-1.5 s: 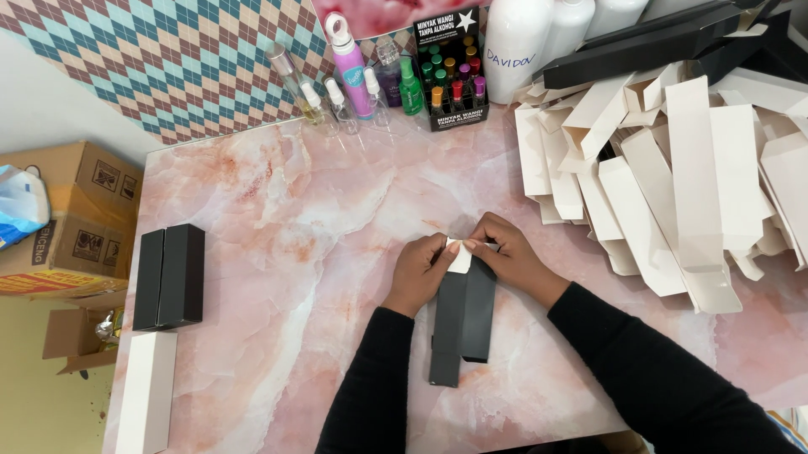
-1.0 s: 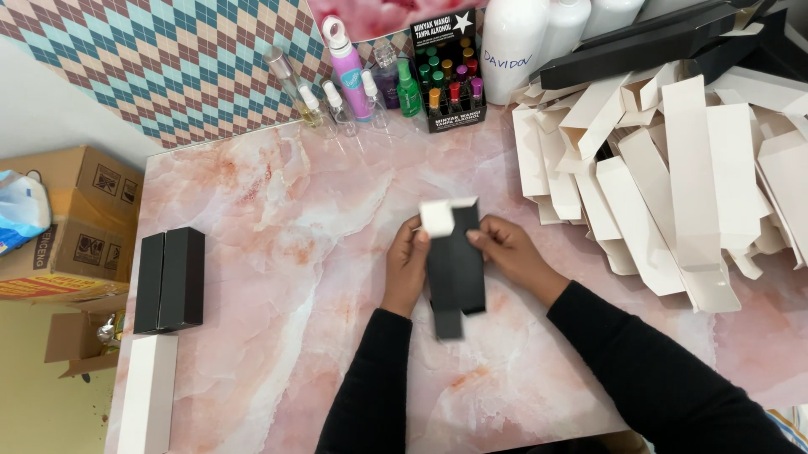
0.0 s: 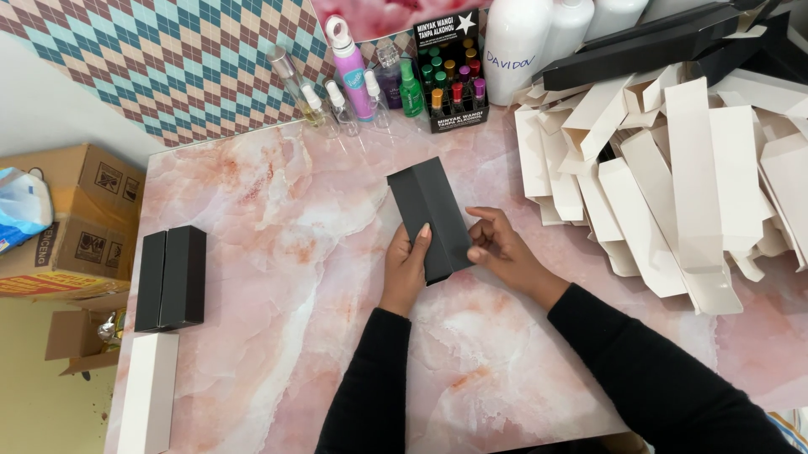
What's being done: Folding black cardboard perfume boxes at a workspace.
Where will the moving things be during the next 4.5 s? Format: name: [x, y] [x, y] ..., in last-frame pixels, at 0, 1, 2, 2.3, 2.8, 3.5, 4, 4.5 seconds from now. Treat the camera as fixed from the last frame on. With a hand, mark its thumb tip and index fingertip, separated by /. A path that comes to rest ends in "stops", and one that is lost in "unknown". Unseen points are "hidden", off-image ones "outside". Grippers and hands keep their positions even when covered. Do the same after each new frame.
black cardboard perfume box: [429, 219] [449, 192] [443, 219] [442, 243] [465, 262] [469, 276] stops
left hand: [418, 231]/[426, 217] [458, 244]/[443, 221] [457, 252]/[428, 216] [468, 266]/[460, 255] [481, 288]/[449, 245] [465, 299]/[457, 267] [474, 304]/[471, 287] [473, 296]/[466, 288]
right hand: [467, 250]/[468, 211] [468, 244]/[471, 228] [470, 243]/[486, 208] [476, 256]/[469, 248] [475, 282]/[485, 235] [484, 295]/[488, 276] [495, 292]/[485, 283] [487, 305]/[483, 293]

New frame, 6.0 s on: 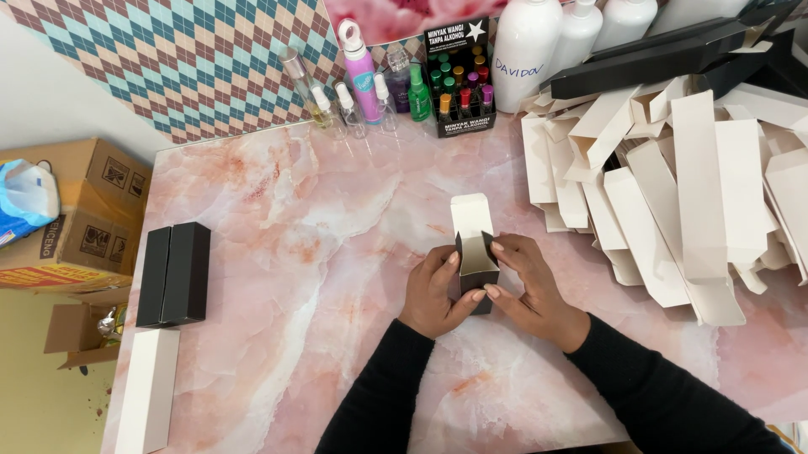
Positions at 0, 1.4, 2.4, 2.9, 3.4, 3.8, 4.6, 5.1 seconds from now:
black cardboard perfume box: [476, 267] [482, 284] [478, 301] [476, 289] [477, 294] [472, 282] stops
left hand: [485, 293]/[462, 245] [486, 307]/[478, 296] [508, 401]/[481, 278] [499, 371]/[460, 282] [510, 366]/[466, 278] [489, 347]/[454, 281] [494, 351]/[464, 282] [500, 354]/[491, 290]
right hand: [486, 286]/[490, 242] [496, 301]/[490, 289] [479, 264]/[478, 231] [480, 255]/[481, 220] [467, 241]/[469, 228] [482, 271]/[484, 208] [487, 227]/[492, 210] [459, 270]/[459, 228]

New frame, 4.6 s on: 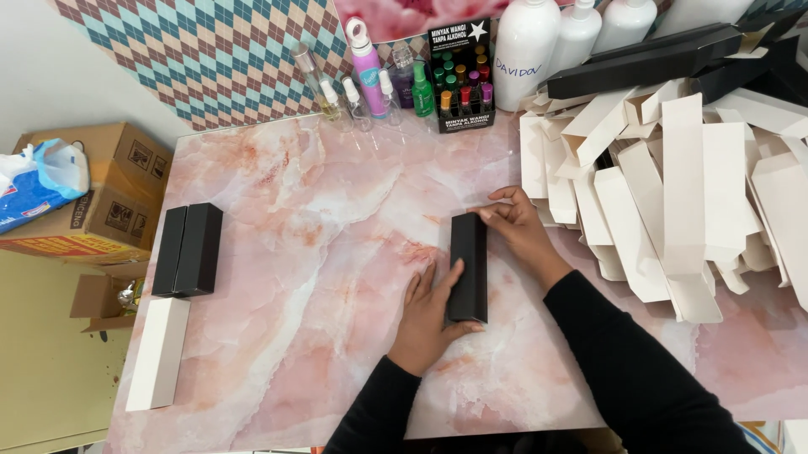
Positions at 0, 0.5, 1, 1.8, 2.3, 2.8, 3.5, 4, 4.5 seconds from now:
black cardboard perfume box: [468, 267] [469, 272] [464, 263] [399, 250] [272, 267] [223, 244] [234, 251] stops
left hand: [484, 331]/[459, 265] [489, 334]/[484, 274] [486, 321]/[477, 268] [417, 317]/[405, 269] [290, 312]/[272, 277] [232, 287]/[220, 255] [300, 292]/[271, 262] [463, 321]/[455, 276] [576, 288]/[585, 244]
right hand: [485, 216]/[491, 200] [456, 254]/[458, 216] [484, 234]/[477, 210] [397, 298]/[403, 251] [270, 305]/[267, 262] [220, 275]/[218, 242] [274, 290]/[278, 288] [443, 308]/[443, 290] [543, 284]/[552, 279]

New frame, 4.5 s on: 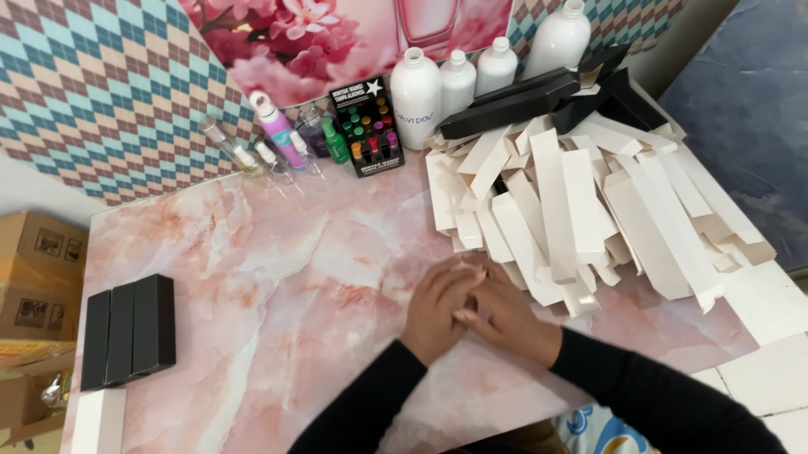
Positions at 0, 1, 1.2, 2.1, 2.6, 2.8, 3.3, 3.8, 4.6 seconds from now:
black cardboard perfume box: [504, 98] [502, 107] [502, 101] [417, 279] [410, 322] [412, 323] [418, 336] [421, 344] [423, 344]
left hand: [481, 311]/[484, 270] [470, 146]/[475, 125] [475, 155]/[476, 116] [390, 270]/[348, 235] [387, 314]/[371, 284] [388, 313]/[371, 280] [399, 325]/[372, 272] [398, 320]/[371, 267] [365, 281]/[360, 284]
right hand: [454, 312]/[464, 304] [493, 120]/[488, 113] [494, 125]/[477, 103] [401, 282]/[409, 233] [396, 310]/[399, 291] [392, 289]/[395, 276] [382, 302]/[397, 271] [394, 294]/[396, 290] [397, 287]/[396, 271]

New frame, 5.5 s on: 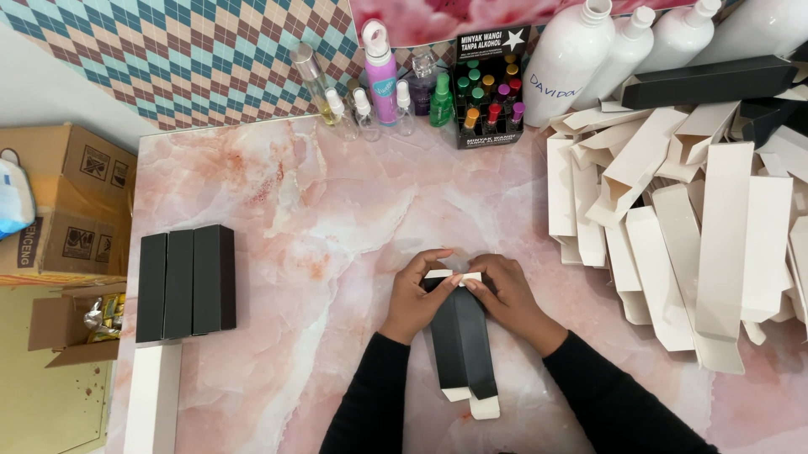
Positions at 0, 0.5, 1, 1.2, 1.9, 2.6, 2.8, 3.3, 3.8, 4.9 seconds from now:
black cardboard perfume box: [462, 338] [469, 335] [467, 327] [468, 324] [468, 324] [423, 239] [462, 265] [472, 319] [480, 319] [482, 320]
left hand: [459, 278]/[451, 250] [463, 276]/[459, 250] [443, 262]/[443, 250] [459, 272]/[456, 249] [447, 260]/[442, 281] [409, 247]/[405, 229] [447, 267]/[438, 241] [469, 279]/[442, 225] [472, 280]/[441, 230] [470, 273]/[468, 269]
right hand: [466, 281]/[466, 277] [469, 279]/[468, 273] [476, 272]/[472, 267] [481, 268]/[476, 262] [481, 271]/[478, 268] [467, 309]/[470, 290] [500, 262]/[490, 255] [480, 281]/[486, 258] [487, 268]/[484, 278] [489, 266]/[485, 274]

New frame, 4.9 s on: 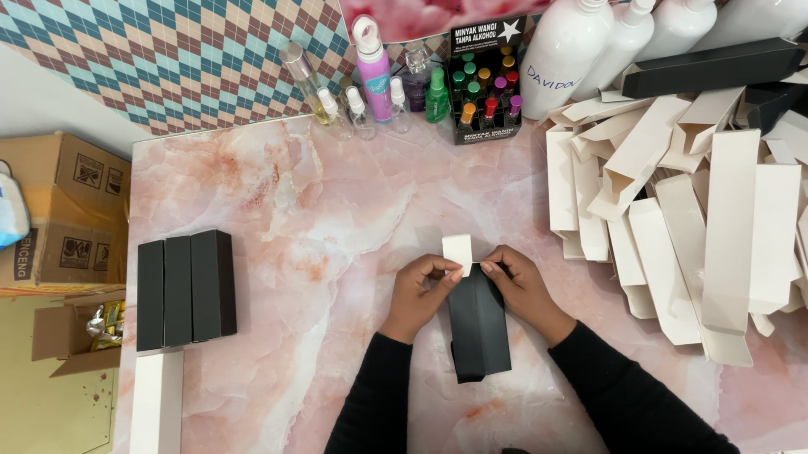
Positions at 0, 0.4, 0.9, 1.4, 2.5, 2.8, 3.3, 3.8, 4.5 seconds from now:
black cardboard perfume box: [477, 319] [475, 321] [478, 331] [477, 326] [467, 274] [476, 290] [479, 327] [480, 324] [452, 309]
left hand: [464, 272]/[462, 267] [464, 277]/[458, 257] [465, 270]/[459, 290] [468, 281]/[475, 262] [448, 268]/[425, 236] [480, 323]/[449, 275] [470, 348]/[456, 329] [473, 356]/[433, 295] [459, 334]/[449, 305]
right hand: [484, 264]/[480, 273] [475, 270]/[470, 259] [474, 275]/[475, 277] [481, 268]/[480, 270] [499, 260]/[498, 263] [503, 301]/[510, 298] [481, 345]/[493, 321] [505, 306]/[517, 269] [466, 335]/[463, 311]

